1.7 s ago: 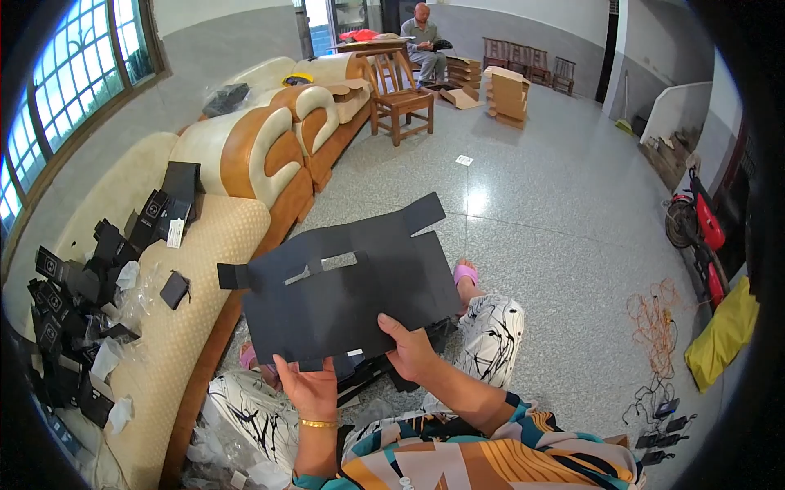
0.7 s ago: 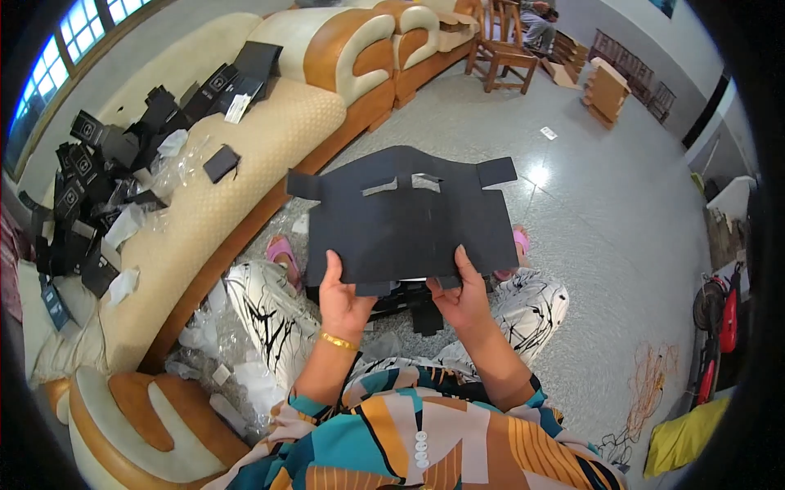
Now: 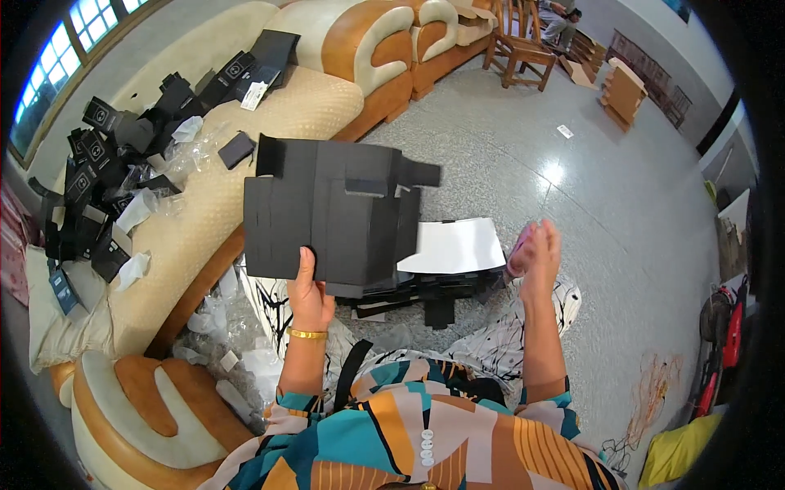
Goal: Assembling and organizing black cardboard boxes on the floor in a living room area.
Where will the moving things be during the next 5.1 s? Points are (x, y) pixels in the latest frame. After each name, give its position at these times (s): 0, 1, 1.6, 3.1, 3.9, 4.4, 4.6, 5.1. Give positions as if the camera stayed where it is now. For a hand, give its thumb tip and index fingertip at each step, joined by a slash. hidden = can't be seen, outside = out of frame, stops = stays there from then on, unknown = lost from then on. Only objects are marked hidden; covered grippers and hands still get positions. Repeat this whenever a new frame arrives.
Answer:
flattened black cardboard sheet with slots: (334, 214) (400, 278) (414, 302) (428, 301) (429, 301) (425, 297) (416, 293) (407, 250)
left hand: (302, 247)/(309, 231) (306, 248)/(318, 233) (349, 251)/(356, 221) (335, 246)/(345, 253) (341, 266)/(356, 269) (332, 248)/(350, 261) (319, 244)/(343, 246) (347, 255)/(369, 247)
right hand: (533, 227)/(527, 220) (459, 255)/(478, 240) (462, 279)/(486, 265) (457, 266)/(476, 262) (452, 258)/(465, 260) (455, 247)/(472, 254) (450, 241)/(466, 250) (444, 218)/(453, 226)

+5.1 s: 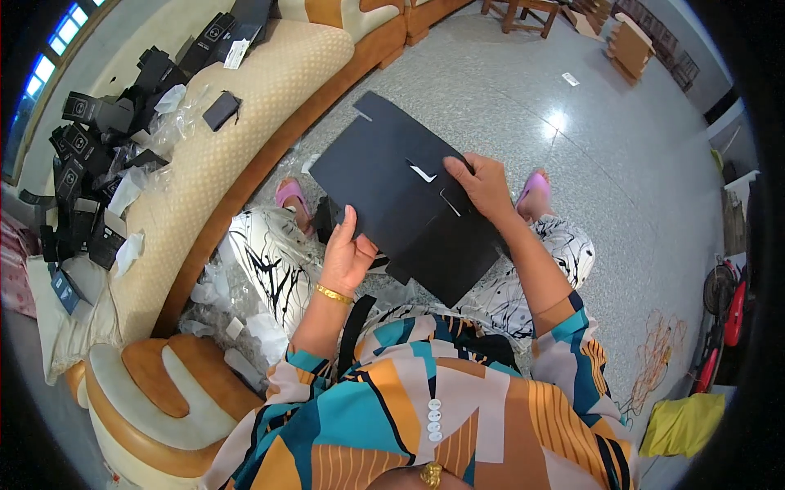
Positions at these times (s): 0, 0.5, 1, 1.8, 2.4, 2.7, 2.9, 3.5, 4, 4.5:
flattened black cardboard sheet with slots: (408, 200) (410, 184) (430, 170) (417, 180) (394, 209) (393, 210) (399, 210) stops
left hand: (343, 208)/(367, 197) (354, 188)/(373, 185) (370, 180)/(388, 185) (349, 201)/(371, 202) (352, 239)/(347, 244) (345, 238)/(342, 245) (347, 235)/(346, 244) (357, 227)/(334, 211) (405, 251)/(404, 209) (400, 244)/(400, 208)
right hand: (448, 163)/(458, 173) (444, 174)/(441, 171) (463, 145)/(463, 141) (439, 192)/(435, 189) (437, 221)/(431, 225) (435, 227)/(433, 232) (436, 229)/(435, 234) (438, 231)/(436, 236) (488, 201)/(491, 201) (497, 210)/(505, 199)

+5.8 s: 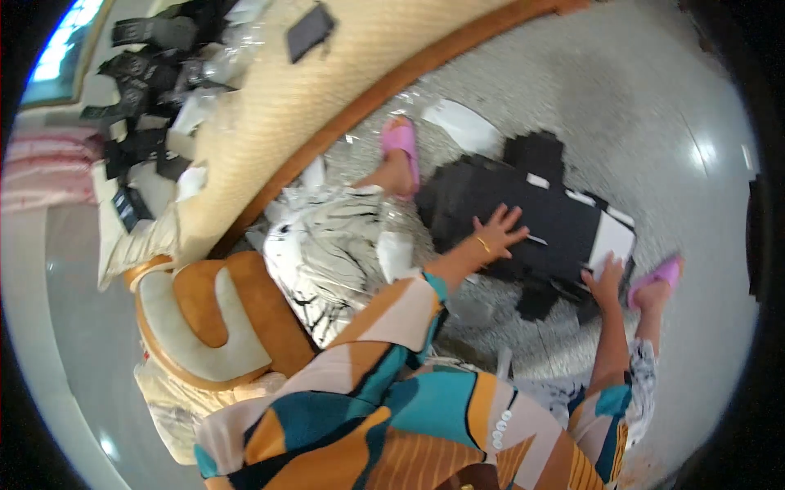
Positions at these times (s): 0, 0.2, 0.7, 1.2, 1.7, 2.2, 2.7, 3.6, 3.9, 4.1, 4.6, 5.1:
black box with long lid and insert: (212, 85) (212, 85) (212, 85) (212, 85) (194, 94) (166, 125) (140, 169) (253, 450) (320, 360) (338, 341) (309, 354) (327, 340)
left hand: (507, 259)/(527, 232) (503, 257)/(527, 236) (510, 247)/(533, 219) (260, 63)/(253, 51) (226, 106)/(215, 104) (167, 150)/(160, 140) (82, 173)/(77, 163) outside outside (363, 417)/(326, 394) (295, 320)/(265, 279) (309, 334)/(306, 317)
right hand: (586, 276)/(615, 253) (585, 281)/(614, 254) (600, 272)/(624, 247) (640, 297)/(643, 288) (609, 314)/(610, 307) (594, 312)/(594, 306) (591, 298)/(591, 291) (423, 371)/(397, 332) (368, 377)/(400, 311) (381, 348)/(398, 304) (382, 352)/(391, 320) (412, 321)/(433, 286)

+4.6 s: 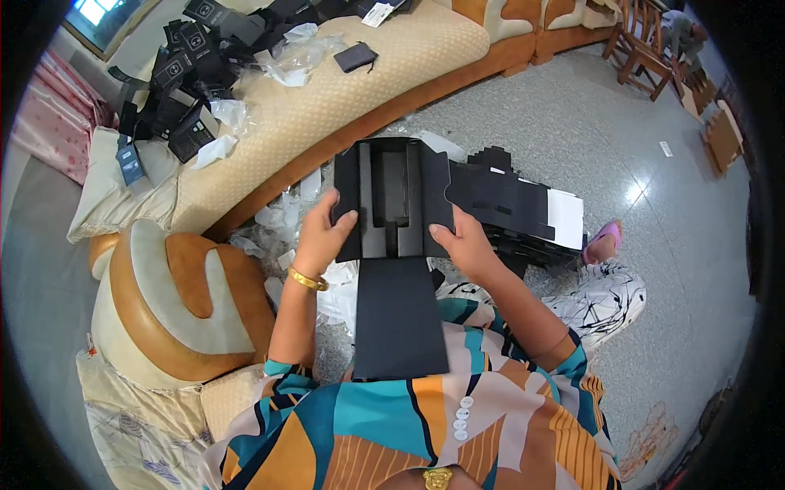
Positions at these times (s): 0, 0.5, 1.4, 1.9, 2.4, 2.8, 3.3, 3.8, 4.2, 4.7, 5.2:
black box with long lid and insert: (392, 202) (399, 202) (404, 234) (413, 235) stops
left hand: (353, 216)/(332, 180) (369, 222)/(368, 207) (385, 271)/(374, 253) (406, 280)/(394, 267) (406, 283)/(387, 280) (407, 288)/(384, 287) (391, 274)/(372, 239) (401, 278)/(376, 228) (405, 283)/(381, 229) (407, 282)/(387, 237) (408, 287)/(388, 234)
right hand: (434, 227)/(435, 207) (444, 221)/(453, 200) (414, 246)/(422, 212) (420, 234)/(434, 219) (418, 242)/(431, 223) (427, 241)/(438, 226) (420, 250)/(437, 234) (421, 250)/(438, 234) (423, 252)/(436, 236) (423, 252)/(436, 234) (420, 254)/(425, 243)

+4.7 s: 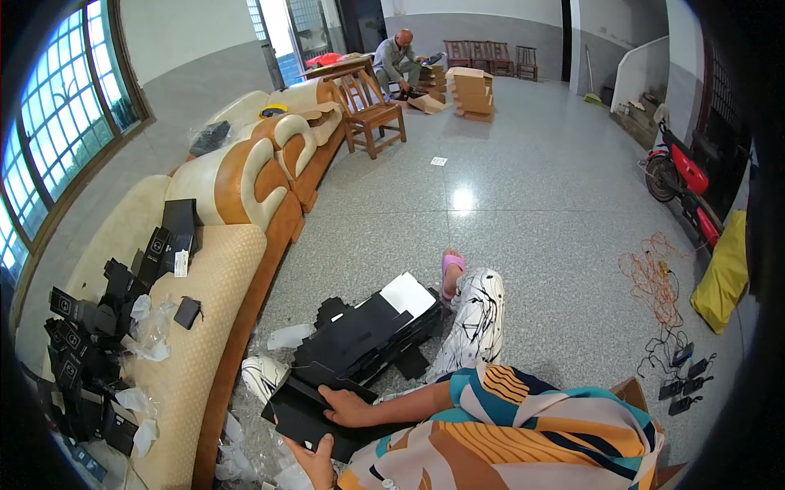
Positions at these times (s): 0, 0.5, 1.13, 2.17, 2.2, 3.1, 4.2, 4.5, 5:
right hand: (328, 411)/(324, 394) (325, 414)/(325, 405) (323, 416)/(319, 410) (326, 416)/(320, 404) (327, 416)/(321, 404) (330, 412)/(326, 392) (333, 410)/(334, 387) stops

